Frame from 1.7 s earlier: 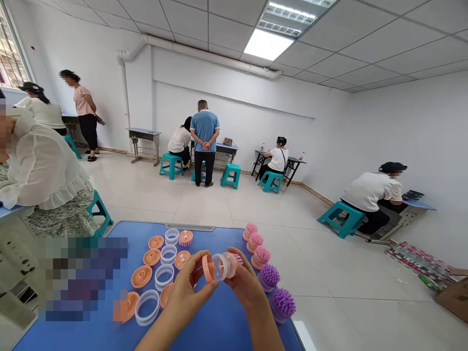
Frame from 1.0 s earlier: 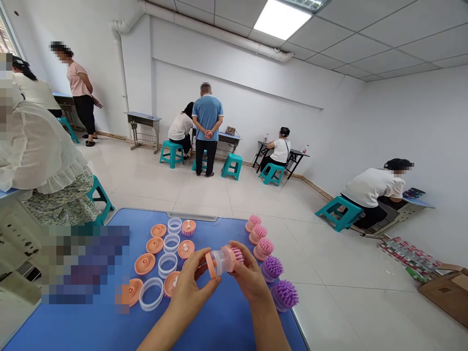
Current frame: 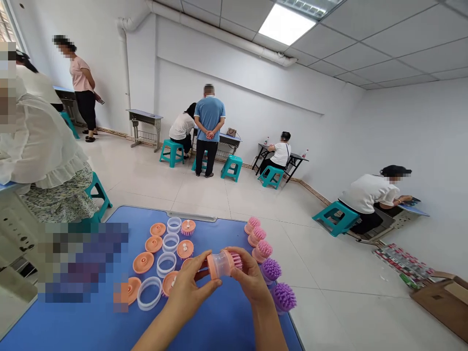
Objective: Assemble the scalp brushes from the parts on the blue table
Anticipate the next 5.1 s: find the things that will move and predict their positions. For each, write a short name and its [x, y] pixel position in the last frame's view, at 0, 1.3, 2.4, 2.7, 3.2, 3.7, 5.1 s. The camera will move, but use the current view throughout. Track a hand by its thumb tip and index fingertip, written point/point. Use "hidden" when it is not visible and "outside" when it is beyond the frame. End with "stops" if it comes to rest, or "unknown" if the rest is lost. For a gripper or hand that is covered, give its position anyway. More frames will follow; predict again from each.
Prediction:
pink brush head with clear body: [228, 263] [225, 262] [224, 261] [222, 261] [219, 258] [217, 252] [237, 225]
orange round cap: [213, 267] [212, 267] [212, 275] [210, 274] [207, 268] [208, 264] [233, 230]
left hand: [218, 280]/[213, 252] [216, 277]/[213, 254] [220, 286]/[219, 271] [217, 283]/[217, 271] [216, 274]/[212, 256] [216, 268]/[210, 249] [231, 302]/[239, 300]
right hand: [229, 269]/[227, 251] [229, 265]/[224, 248] [225, 262]/[223, 250] [221, 260]/[220, 247] [220, 265]/[223, 240] [214, 262]/[215, 247] [213, 257]/[210, 253]

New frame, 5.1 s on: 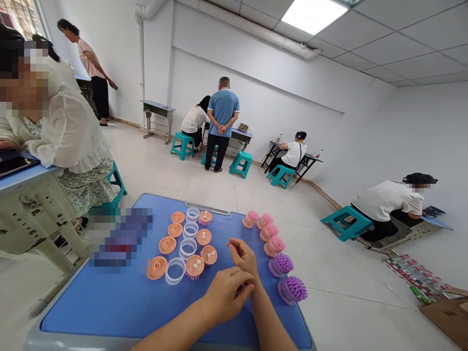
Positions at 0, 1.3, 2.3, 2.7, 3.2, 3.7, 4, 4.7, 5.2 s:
clear plastic cylinder: [175, 271] [175, 271] [206, 239] [205, 240] [204, 233] [204, 233] [205, 234] [208, 238] [206, 241]
pink bristle brush head: [195, 266] [195, 266] [227, 235] [227, 237] [229, 233] [227, 233] [225, 234] [223, 238] [222, 240]
left hand: [250, 285]/[257, 284] [178, 277]/[171, 260] [215, 245]/[206, 225] [214, 248]/[201, 233] [202, 230]/[207, 228] [203, 233]/[201, 224] [207, 236]/[202, 218] [213, 242]/[211, 230] [208, 236]/[207, 248]
right hand: [230, 245]/[227, 241] [188, 274]/[195, 260] [222, 243]/[229, 222] [220, 246]/[230, 231] [226, 239]/[229, 222] [226, 241]/[228, 224] [224, 243]/[226, 223] [221, 246]/[222, 227] [218, 250]/[220, 231]

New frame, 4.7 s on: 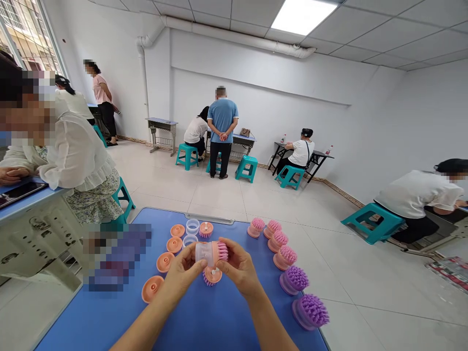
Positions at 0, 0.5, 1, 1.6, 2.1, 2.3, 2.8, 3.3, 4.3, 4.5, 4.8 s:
clear plastic cylinder: [204, 254] [202, 257] [202, 258] [202, 257] [206, 257] [209, 258] [209, 259] [210, 262] [215, 247] stops
left hand: [208, 259]/[208, 245] [203, 252]/[205, 265] [202, 252]/[202, 267] [204, 254]/[204, 263] [208, 262]/[209, 251] [210, 269]/[210, 245] [210, 268]/[209, 245] [208, 270]/[212, 248] [177, 268]/[163, 241] [161, 294]/[148, 264] [154, 300]/[148, 279]
right hand: [217, 263]/[218, 241] [215, 268]/[216, 246] [214, 271]/[215, 250] [214, 268]/[215, 248] [217, 263]/[216, 246] [222, 250]/[217, 254] [222, 255]/[215, 253] [219, 256]/[215, 255] [227, 247]/[222, 241] stops

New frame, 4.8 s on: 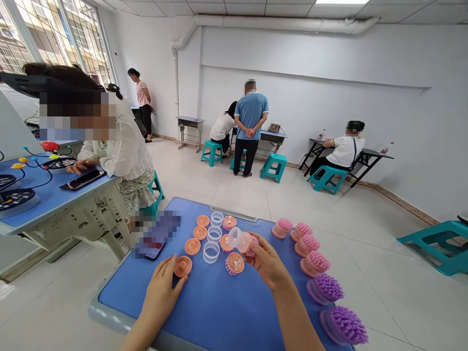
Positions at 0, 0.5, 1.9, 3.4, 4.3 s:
clear plastic cylinder: [238, 239] [230, 258] [232, 257] [227, 261] [224, 256]
pink bristle brush head: [250, 246] [244, 257] [244, 254] [240, 262] [239, 254]
orange round cap: [183, 266] [213, 256] [220, 258] [220, 261] [218, 258]
left hand: [183, 274]/[178, 257] [209, 263]/[213, 240] [222, 270]/[224, 247] [223, 269]/[229, 253] [219, 265]/[223, 246]
right hand: [251, 241]/[246, 235] [243, 257]/[235, 244] [240, 265]/[237, 245] [234, 274]/[231, 251] [234, 269]/[232, 241]

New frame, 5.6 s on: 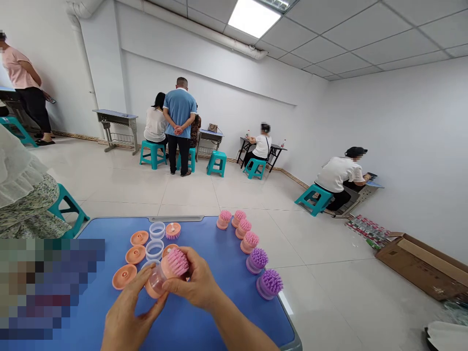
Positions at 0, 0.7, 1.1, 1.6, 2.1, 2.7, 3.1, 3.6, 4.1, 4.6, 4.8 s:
clear plastic cylinder: [160, 277] [168, 265] [202, 248] [227, 235] [225, 239] stops
pink bristle brush head: [175, 263] [180, 256] [208, 240] [229, 228] [229, 233] stops
orange round cap: [151, 286] [162, 270] [197, 253] [224, 240] [223, 243] stops
clear plastic cylinder: [149, 269] [149, 269] [149, 269] [149, 269] [149, 269] [149, 269] [148, 280] [153, 286] [149, 288] [139, 293] [142, 294]
pink bristle brush head: hidden hidden [179, 276] [179, 276] [179, 276] [179, 276] [178, 277] [177, 271] [181, 265] stops
left hand: [162, 289]/[152, 270] [161, 290]/[150, 261] [152, 281]/[145, 258] [152, 280]/[150, 263] [143, 277]/[140, 261] [148, 281]/[143, 261] [154, 283]/[147, 270] [158, 292]/[160, 271] [163, 294]/[160, 273] [161, 298]/[158, 274] [166, 301]/[154, 280]
right hand: [158, 292]/[167, 255] [171, 272]/[186, 236] unknown

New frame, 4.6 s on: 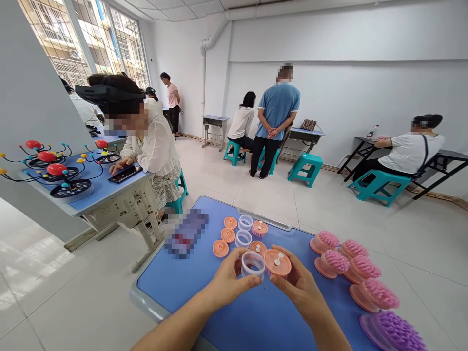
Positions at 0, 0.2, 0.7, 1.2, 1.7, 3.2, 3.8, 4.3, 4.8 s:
clear plastic cylinder: [252, 266] [253, 268] [250, 260] [254, 260] [252, 263] [254, 276] stops
pink bristle brush head: [278, 262] [279, 262] [279, 263] [283, 261] [278, 268] [270, 276] stops
left hand: [264, 282]/[256, 258] [266, 287]/[251, 261] [254, 266]/[252, 253] [256, 268]/[252, 252] [258, 273]/[252, 253] [265, 293]/[261, 270] [264, 291]/[260, 265] stops
right hand: [271, 273]/[270, 249] [272, 273]/[274, 248] [273, 273]/[275, 250] [278, 271]/[280, 251] [273, 278]/[270, 256] [266, 273]/[262, 277] [272, 270]/[261, 271] stops

